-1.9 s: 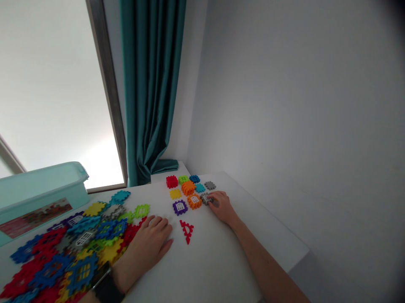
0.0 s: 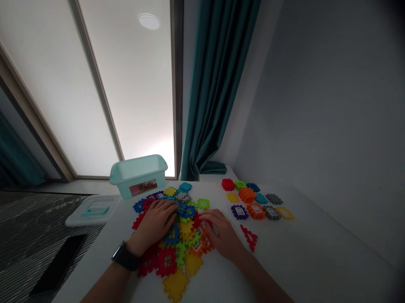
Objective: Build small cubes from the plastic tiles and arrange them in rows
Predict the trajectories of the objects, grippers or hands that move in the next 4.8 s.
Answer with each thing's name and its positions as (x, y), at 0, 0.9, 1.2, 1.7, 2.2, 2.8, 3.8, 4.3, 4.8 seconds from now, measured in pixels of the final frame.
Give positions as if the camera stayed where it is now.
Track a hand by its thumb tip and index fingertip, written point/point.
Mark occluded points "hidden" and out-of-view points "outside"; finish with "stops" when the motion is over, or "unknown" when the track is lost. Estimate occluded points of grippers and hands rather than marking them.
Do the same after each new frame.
solid yellow square tile: (186, 227) (186, 227) (186, 227) (186, 224) (191, 224) (196, 220) stops
left hand: (174, 214)/(179, 210) (187, 240)/(189, 224) (184, 236)/(187, 228) (184, 225)/(186, 229) (190, 229)/(190, 231) (190, 230)/(190, 212) (187, 226)/(187, 210) (188, 227)/(188, 210) (188, 229)/(190, 212)

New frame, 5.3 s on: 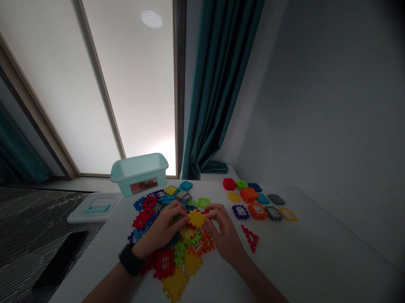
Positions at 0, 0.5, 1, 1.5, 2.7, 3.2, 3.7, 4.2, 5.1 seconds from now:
left hand: (187, 217)/(186, 224) (189, 218)/(184, 229) (191, 230)/(188, 223) (190, 226)/(190, 211) (190, 226)/(189, 213) (185, 210)/(180, 220) (188, 218)/(186, 220) (188, 227)/(187, 213) (188, 228)/(190, 213)
right hand: (206, 220)/(206, 223) (206, 218)/(206, 224) (207, 226)/(199, 227) (201, 228)/(200, 212) (205, 224)/(200, 221) (202, 222)/(203, 229) (210, 221)/(203, 221) (204, 227)/(199, 222) (202, 229)/(200, 215)

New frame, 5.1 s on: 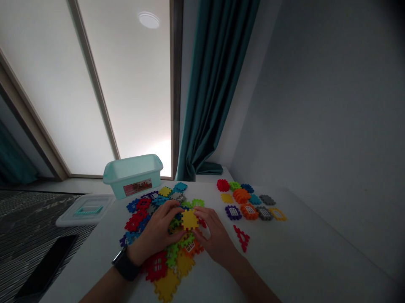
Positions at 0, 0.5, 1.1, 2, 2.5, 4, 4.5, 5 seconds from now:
solid yellow square tile: (189, 220) (201, 206) (224, 195) (227, 196) stops
left hand: (181, 229)/(184, 214) (195, 216)/(196, 203) (221, 201)/(219, 193) (226, 201)/(223, 195) (225, 202)/(222, 195) (214, 198)/(214, 193) (195, 204)/(197, 198) (174, 215)/(178, 209)
right hand: (195, 230)/(193, 216) (223, 204)/(217, 197) (257, 203)/(251, 197) (260, 202)/(254, 196) (259, 202)/(253, 195) (252, 205)/(246, 200) (228, 215)/(221, 212) (202, 221)/(196, 221)

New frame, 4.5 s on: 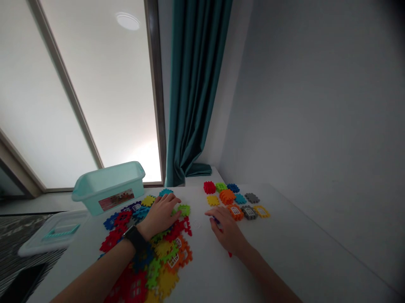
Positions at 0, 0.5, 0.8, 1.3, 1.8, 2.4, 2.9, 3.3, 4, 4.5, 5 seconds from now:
blue square tile with four-pane window: (161, 218) (161, 218) (161, 218) (163, 225) (168, 225) (164, 229) (163, 226) (162, 226) (160, 229) (158, 231) (162, 228)
left hand: (179, 211)/(181, 205) (156, 227)/(160, 220) (152, 229)/(157, 223) (153, 231)/(157, 225) (160, 240)/(162, 214) (160, 240)/(161, 218) (159, 237)/(159, 217) (161, 237)/(160, 219) (154, 222)/(154, 229) (154, 224)/(154, 233) (158, 234)/(159, 218)
right hand: (213, 220)/(205, 217) (186, 229)/(180, 230) (173, 225)/(168, 220) (172, 234)/(170, 227) (173, 231)/(172, 217) (169, 238)/(166, 223) (171, 237)/(167, 225) (173, 233)/(168, 232) (169, 237)/(167, 229) (168, 239)/(159, 235) (171, 235)/(165, 223)

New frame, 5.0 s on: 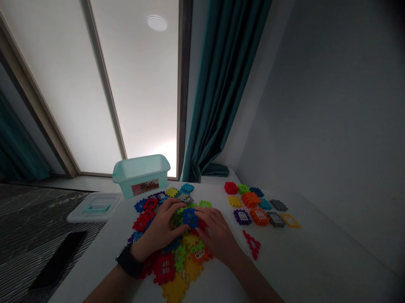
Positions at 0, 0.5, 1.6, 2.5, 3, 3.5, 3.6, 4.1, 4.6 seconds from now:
left hand: (186, 224)/(187, 209) (184, 227)/(187, 211) (179, 218)/(187, 214) (182, 230)/(186, 211) (183, 227)/(186, 211) (185, 216)/(183, 224) (186, 217)/(183, 226) (187, 220)/(186, 223) (187, 231)/(185, 218)
right hand: (199, 227)/(193, 214) (199, 226)/(195, 210) (197, 230)/(190, 219) (200, 228)/(195, 221) (201, 227)/(196, 225) (202, 217)/(203, 225) (203, 216)/(204, 227) (206, 219)/(201, 220) (201, 226)/(195, 225)

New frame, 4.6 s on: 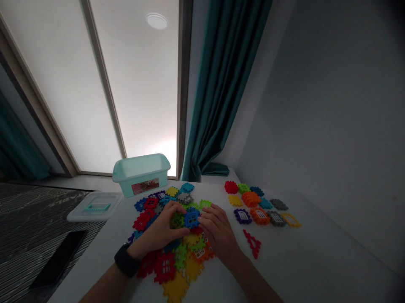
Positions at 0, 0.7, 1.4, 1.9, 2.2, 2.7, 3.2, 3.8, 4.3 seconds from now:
blue square tile with four-pane window: (192, 219) (192, 218) (194, 217) (205, 218) (223, 220) (251, 226) (279, 209) (275, 193) (272, 194)
left hand: (187, 230)/(186, 217) (185, 228)/(186, 212) (188, 226)/(187, 211) (199, 229)/(197, 213) (214, 233)/(215, 215) (226, 243)/(229, 229) (227, 221)/(230, 214) stops
right hand: (202, 225)/(195, 224) (198, 227)/(196, 220) (200, 226)/(198, 219) (213, 229)/(208, 221) (231, 231)/(228, 221) (259, 237)/(257, 230) (286, 218)/(285, 213) (280, 196)/(276, 193) (277, 195)/(273, 194)

